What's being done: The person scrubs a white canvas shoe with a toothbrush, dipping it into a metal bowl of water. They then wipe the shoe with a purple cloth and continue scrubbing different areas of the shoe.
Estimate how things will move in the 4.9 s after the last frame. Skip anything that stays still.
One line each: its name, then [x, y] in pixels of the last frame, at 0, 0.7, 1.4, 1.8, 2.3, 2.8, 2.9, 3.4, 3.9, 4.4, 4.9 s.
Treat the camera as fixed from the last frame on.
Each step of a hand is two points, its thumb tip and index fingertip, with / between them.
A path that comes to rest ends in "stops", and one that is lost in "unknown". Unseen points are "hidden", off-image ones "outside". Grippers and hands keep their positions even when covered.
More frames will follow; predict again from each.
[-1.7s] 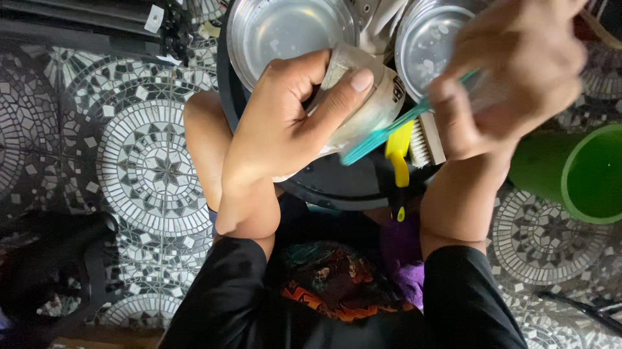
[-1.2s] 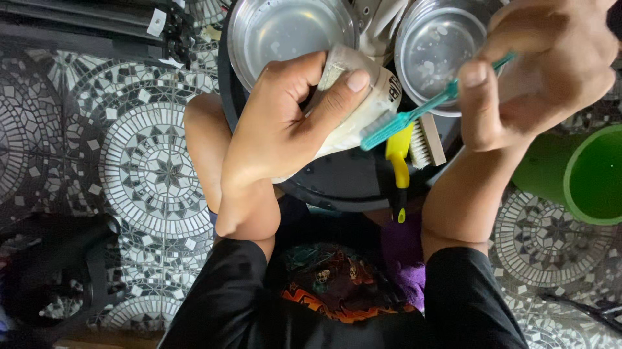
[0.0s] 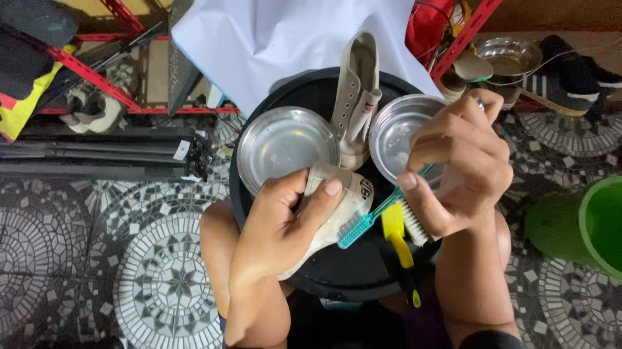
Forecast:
teal toothbrush: [387, 203] [380, 211] [382, 206] [367, 217] [383, 210] [378, 209] [400, 193] [387, 204] [405, 192] [390, 203] [372, 213]
left hand: [335, 186]/[327, 208] [333, 183]/[349, 186] [334, 186]/[331, 206] [337, 190]/[341, 202] [336, 190]/[350, 185] [339, 189]/[346, 198] [336, 191]/[336, 205] [335, 185]/[302, 212] [335, 186]/[325, 211] [332, 185]/[345, 191] [333, 182]/[341, 195]
right hand: [406, 174]/[414, 174] [388, 189]/[397, 190] [409, 179]/[408, 177] [393, 191]/[394, 189] [399, 188]/[405, 178] [393, 187]/[401, 181] [419, 167]/[425, 166] [402, 177]/[407, 176] [425, 165]/[430, 168] [408, 178]/[413, 180] [384, 190]/[393, 191]

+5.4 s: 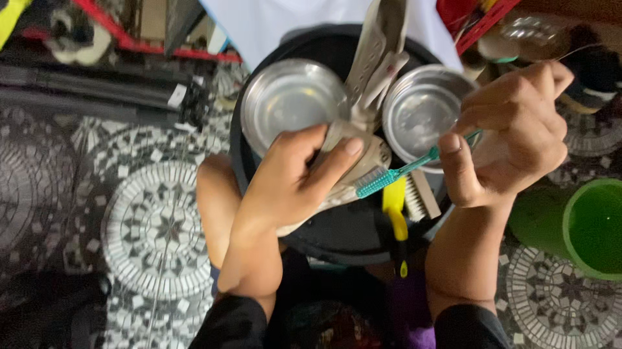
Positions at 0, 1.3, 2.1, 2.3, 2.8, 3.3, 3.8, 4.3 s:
teal toothbrush: [418, 163] [434, 155] [388, 176] [394, 172] [421, 154] [425, 147] [397, 166] [373, 177]
left hand: [356, 146]/[354, 164] [351, 153]/[356, 165] [363, 143]/[346, 175] [358, 145]/[341, 177] [354, 138]/[338, 172] [347, 139]/[331, 171] [356, 130]/[339, 168] [356, 131]/[336, 171]
right hand: [450, 134]/[452, 134] [458, 130]/[456, 129] [400, 161]/[406, 156] [410, 155]/[413, 151] [436, 140]/[438, 139] [442, 135]/[445, 131] [411, 142]/[415, 146] [383, 155]/[393, 159]

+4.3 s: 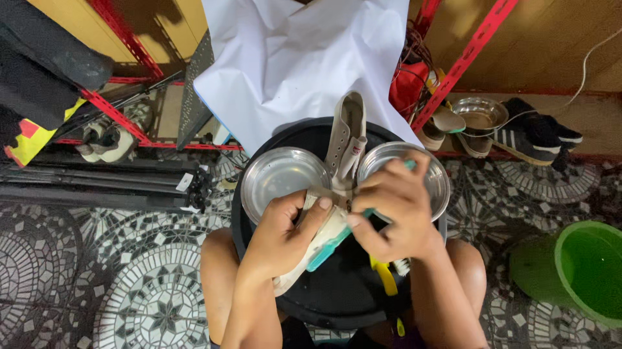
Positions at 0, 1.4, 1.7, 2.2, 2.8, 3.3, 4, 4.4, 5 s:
white canvas shoe: [319, 240] [316, 238] [316, 235] [318, 235] [322, 242] [319, 244] [324, 242] [325, 242] [333, 243]
teal toothbrush: [348, 231] [357, 224] [346, 231] [346, 225] [386, 203] [365, 217] [390, 196] [381, 204] [377, 225]
left hand: [330, 196]/[318, 229] [328, 190]/[320, 222] [315, 184]/[313, 215] [319, 180]/[324, 203] [327, 194]/[335, 206] [329, 195]/[338, 209] [330, 199]/[321, 225] [333, 200]/[334, 221] [336, 214]/[320, 237]
right hand: [352, 212]/[363, 216] [365, 207]/[374, 204] [350, 213]/[360, 216] [359, 206]/[368, 203] [403, 186]/[402, 188] [381, 195]/[388, 198] [409, 176]/[406, 181] [404, 183]/[400, 186] [397, 192]/[395, 197]

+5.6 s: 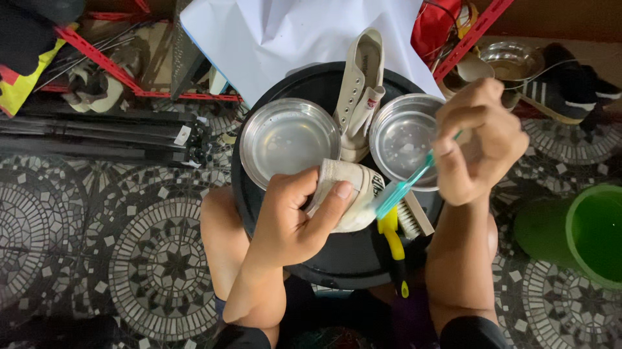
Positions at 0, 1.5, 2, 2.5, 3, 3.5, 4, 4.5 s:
white canvas shoe: [350, 208] [352, 212] [350, 211] [336, 211] [330, 212] [321, 208] [323, 210] [336, 215]
teal toothbrush: [418, 174] [414, 178] [417, 181] [388, 199] [373, 202] [359, 215] [402, 183] [425, 173]
left hand: [345, 188]/[327, 212] [356, 191]/[324, 215] [354, 189]/[322, 215] [341, 169]/[336, 193] [337, 165]/[358, 166] [319, 153]/[327, 179] [323, 159]/[300, 190] [339, 176]/[319, 208]
right hand: [438, 137]/[436, 145] [438, 145]/[431, 151] [438, 147]/[434, 151] [411, 169]/[411, 173] [387, 182]/[390, 181] [391, 197]/[404, 190] [431, 154]/[428, 158] [446, 140]/[444, 145]

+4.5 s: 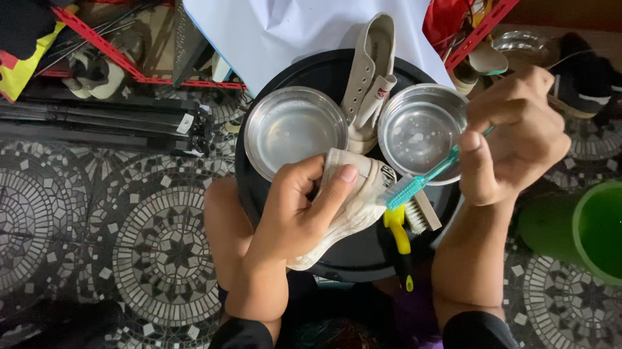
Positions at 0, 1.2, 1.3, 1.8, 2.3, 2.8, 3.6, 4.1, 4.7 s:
white canvas shoe: [346, 209] [365, 208] [366, 209] [359, 212] [362, 208] [354, 205] stops
teal toothbrush: [439, 168] [440, 164] [426, 178] [391, 202] [403, 196] [424, 196] [422, 197] [421, 187] [408, 195]
left hand: [351, 170]/[329, 202] [368, 178]/[346, 207] [370, 180]/[340, 208] [364, 178]/[345, 206] [366, 179]/[361, 200] [357, 169]/[336, 198] [355, 169]/[337, 198] [354, 174]/[330, 204] [353, 173]/[328, 205]
right hand: [465, 134]/[461, 138] [467, 135]/[461, 137] [448, 146]/[442, 152] [409, 166]/[409, 170] [431, 169]/[422, 173] [446, 179]/[454, 181] [446, 185]/[455, 175] [451, 156]/[444, 157] [432, 160]/[426, 166]

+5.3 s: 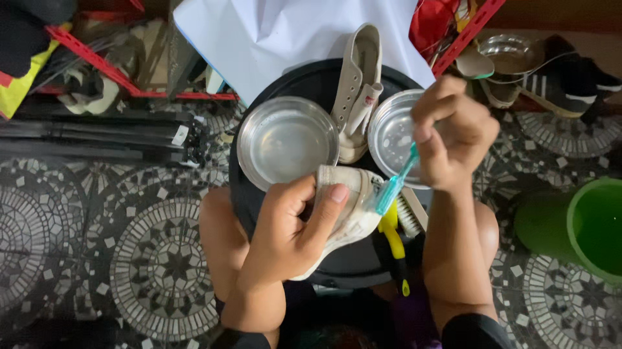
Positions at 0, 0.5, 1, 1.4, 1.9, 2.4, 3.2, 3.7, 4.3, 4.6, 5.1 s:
teal toothbrush: [405, 170] [403, 192] [398, 204] [384, 213] [387, 216] [407, 189] [412, 171] [419, 160] [388, 200] [399, 190] [372, 210]
left hand: [341, 190]/[324, 220] [347, 198]/[320, 226] [343, 193]/[317, 223] [343, 190]/[316, 221] [337, 188]/[311, 221] [348, 194]/[330, 219] [347, 192]/[330, 219] [343, 189]/[326, 217] [349, 189]/[329, 216] [346, 189]/[327, 215] [342, 182]/[336, 206]
right hand: [418, 124]/[417, 136] [413, 142]/[411, 157] [409, 157]/[407, 162] [398, 169]/[400, 177] [405, 175]/[405, 181] [430, 149]/[423, 154] [430, 125]/[425, 137] [441, 122]/[435, 134] [409, 153]/[403, 162] [421, 144]/[414, 156] [390, 181]/[394, 178]

